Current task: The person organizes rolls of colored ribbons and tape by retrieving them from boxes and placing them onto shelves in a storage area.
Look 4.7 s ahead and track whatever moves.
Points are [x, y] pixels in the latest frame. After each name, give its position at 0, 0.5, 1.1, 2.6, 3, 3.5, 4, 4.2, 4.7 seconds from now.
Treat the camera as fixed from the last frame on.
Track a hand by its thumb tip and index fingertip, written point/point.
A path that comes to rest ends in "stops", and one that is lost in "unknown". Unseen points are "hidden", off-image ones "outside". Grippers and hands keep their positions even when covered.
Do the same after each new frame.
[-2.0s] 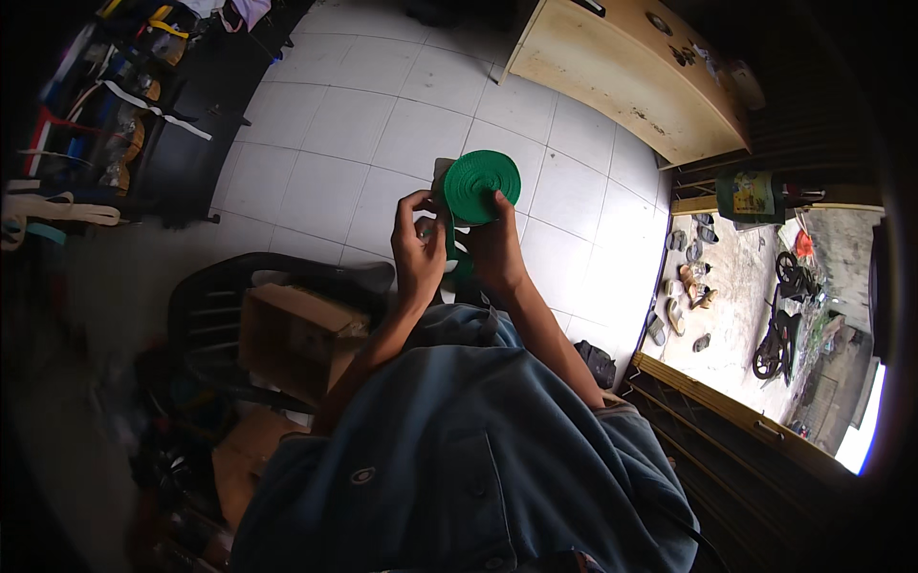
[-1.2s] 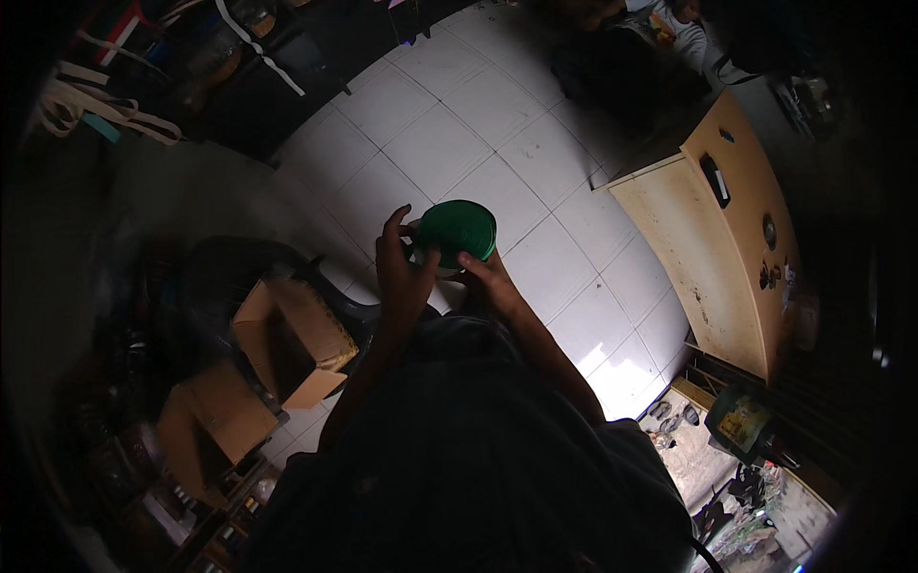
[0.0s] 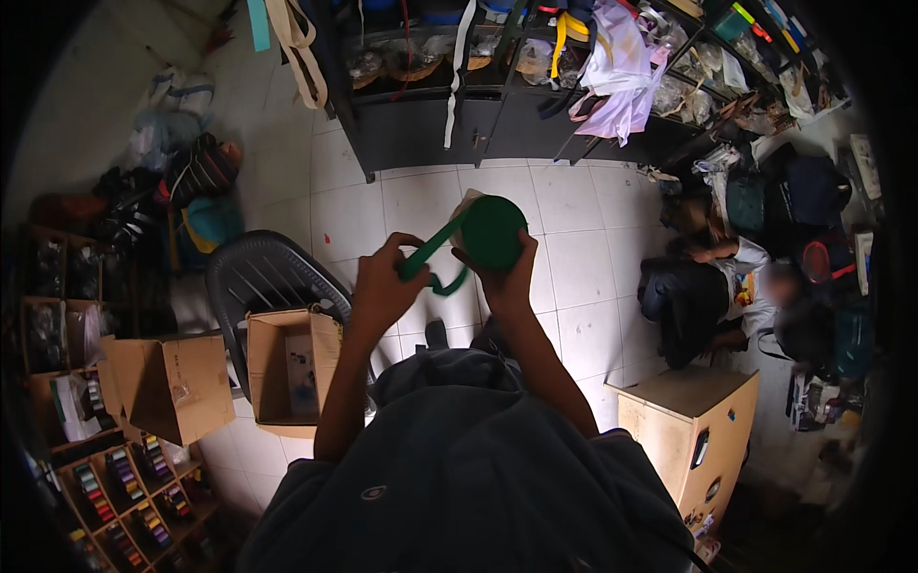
green and cream ribbon roll stack: [492, 232] [518, 198] [562, 167] [596, 152] [586, 155] [585, 158] [565, 151] [553, 155] [516, 126]
left hand: [430, 269]/[420, 248] [389, 264]/[383, 252] [477, 279]/[470, 249] [406, 319]/[393, 313] [557, 150]/[562, 117] [574, 168]/[560, 148] [562, 182]/[536, 143] [541, 177]/[527, 145] [512, 164]/[493, 149]
right hand: [524, 230]/[492, 215] [547, 197]/[522, 186] [588, 164]/[562, 157] [620, 152]/[598, 143] [604, 158]/[592, 144] [599, 167]/[585, 161] [578, 162]/[566, 156] [569, 155]/[552, 154] [527, 132]/[516, 140]

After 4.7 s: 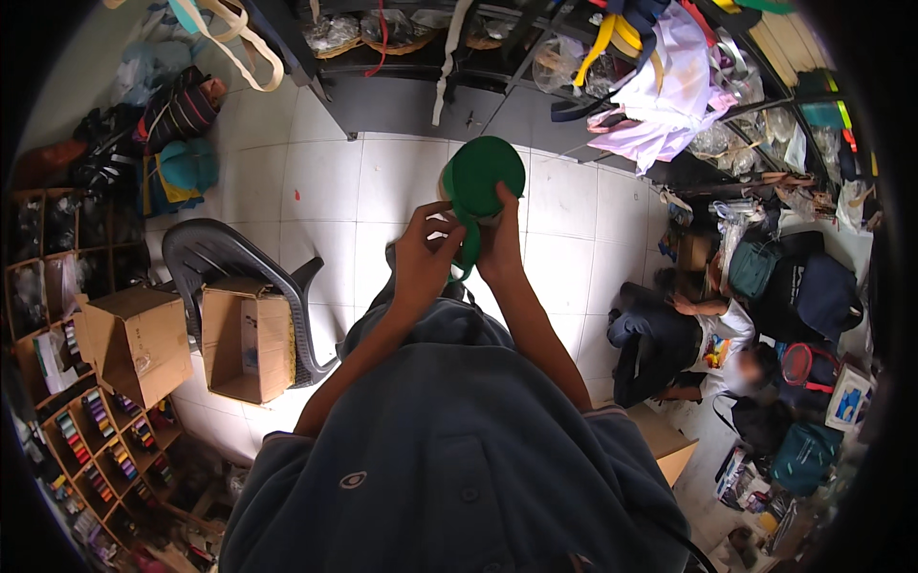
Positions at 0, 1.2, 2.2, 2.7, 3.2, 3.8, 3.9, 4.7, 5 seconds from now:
green and cream ribbon roll stack: [485, 178] outside hidden hidden hidden hidden hidden hidden hidden
left hand: [463, 234]/[446, 204] outside unknown

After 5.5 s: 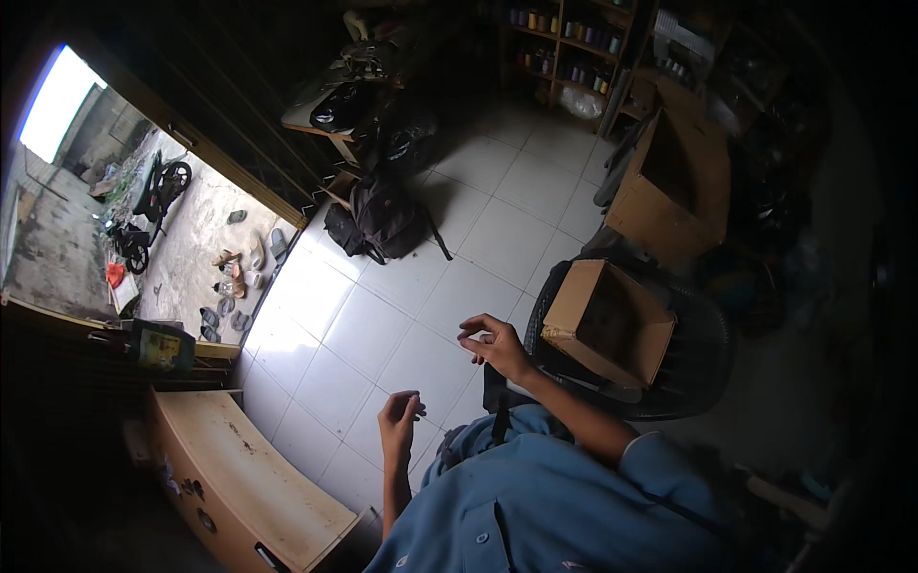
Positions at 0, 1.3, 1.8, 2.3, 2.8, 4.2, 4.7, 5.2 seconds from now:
left hand: [416, 397]/[417, 395] [529, 74]/[529, 87] [588, 58]/[589, 61] [639, 83]/[640, 86] [654, 133]/[666, 138] [664, 120]/[668, 131] [650, 135]/[665, 145] [657, 123]/[670, 139]
right hand: [463, 342]/[462, 329] [576, 94]/[578, 95] [603, 80]/[605, 84] [645, 97]/[653, 101] [654, 131]/[653, 136] [665, 102]/[682, 122] stops

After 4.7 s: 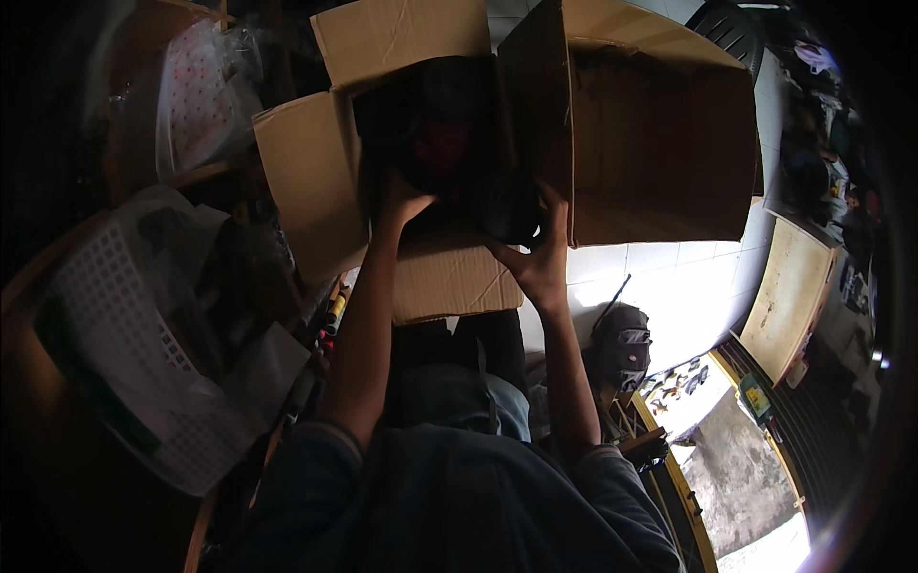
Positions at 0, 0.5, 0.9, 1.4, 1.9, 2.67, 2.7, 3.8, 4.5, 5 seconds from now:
stack of black ribbon rolls: [502, 208] [499, 201] [472, 247] [511, 305] [691, 376] [764, 388] [766, 387] [827, 290] [866, 201] hidden
left hand: [444, 195]/[410, 153] [441, 206]/[417, 153] [440, 247]/[423, 156] [447, 236]/[493, 212] [687, 337]/[693, 316] [778, 368]/[771, 370] [781, 366]/[773, 370] [831, 281]/[824, 269] unknown
right hand: [491, 239]/[536, 179] [494, 242]/[547, 177] [478, 311]/[545, 224] [503, 388]/[573, 334] [684, 419]/[711, 409] [772, 417]/[770, 386] [775, 414]/[771, 381] [837, 300]/[827, 284] unknown

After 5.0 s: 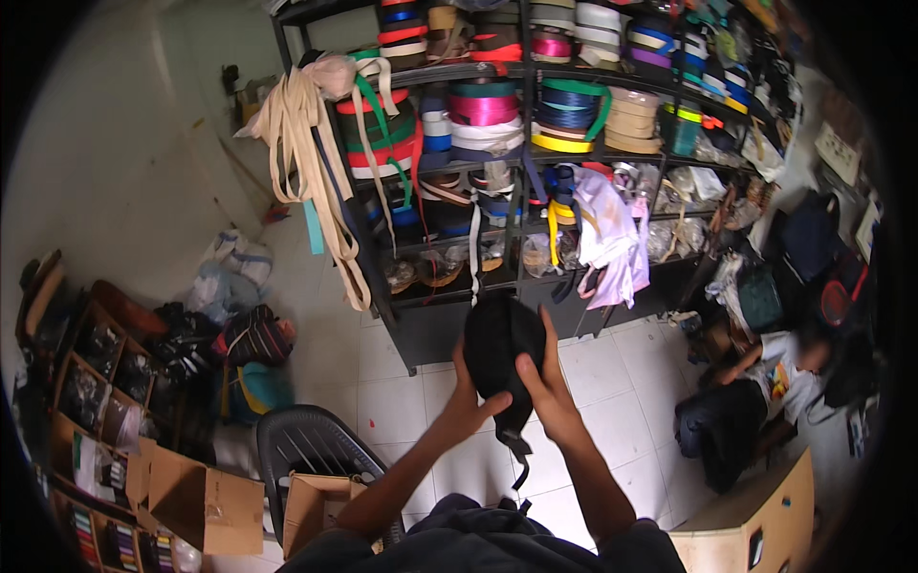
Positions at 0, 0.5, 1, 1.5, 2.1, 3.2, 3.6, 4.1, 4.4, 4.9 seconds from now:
stack of black ribbon rolls: [503, 351] [380, 86] [339, 16] [341, 25] [341, 32] [345, 35] [352, 33] [344, 30] [349, 39] [354, 29]
left hand: [512, 397]/[467, 332] [417, 122]/[350, 77] [354, 25]/[328, 17] [358, 25]/[358, 30] [352, 22]/[356, 30] [332, 2]/[345, 14] outside/[358, 11] [330, 0]/[349, 13] [334, 3]/[323, 15] [335, 7]/[339, 11]
right hand: [520, 357]/[541, 310] [395, 58]/[389, 57] outside outside/[362, 7] [356, 1]/[358, 7] [342, 7]/[378, 2] [346, 7]/[366, 4] [348, 9]/[362, 6] [359, 15]/[369, 7] [369, 28]/[371, 15]

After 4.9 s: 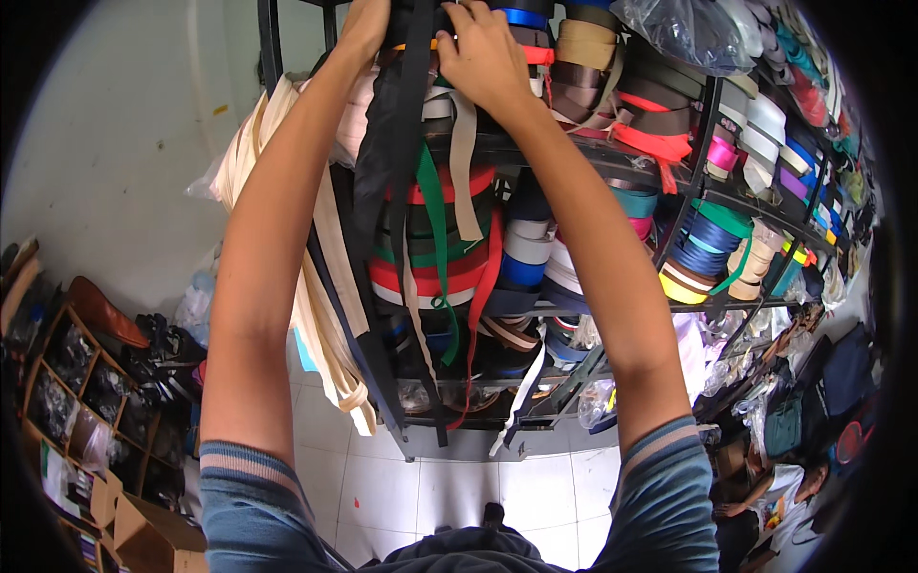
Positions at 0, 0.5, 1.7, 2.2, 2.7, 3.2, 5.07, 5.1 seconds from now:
right hand: [447, 30]/[455, 4] [510, 32]/[531, 12] outside unknown

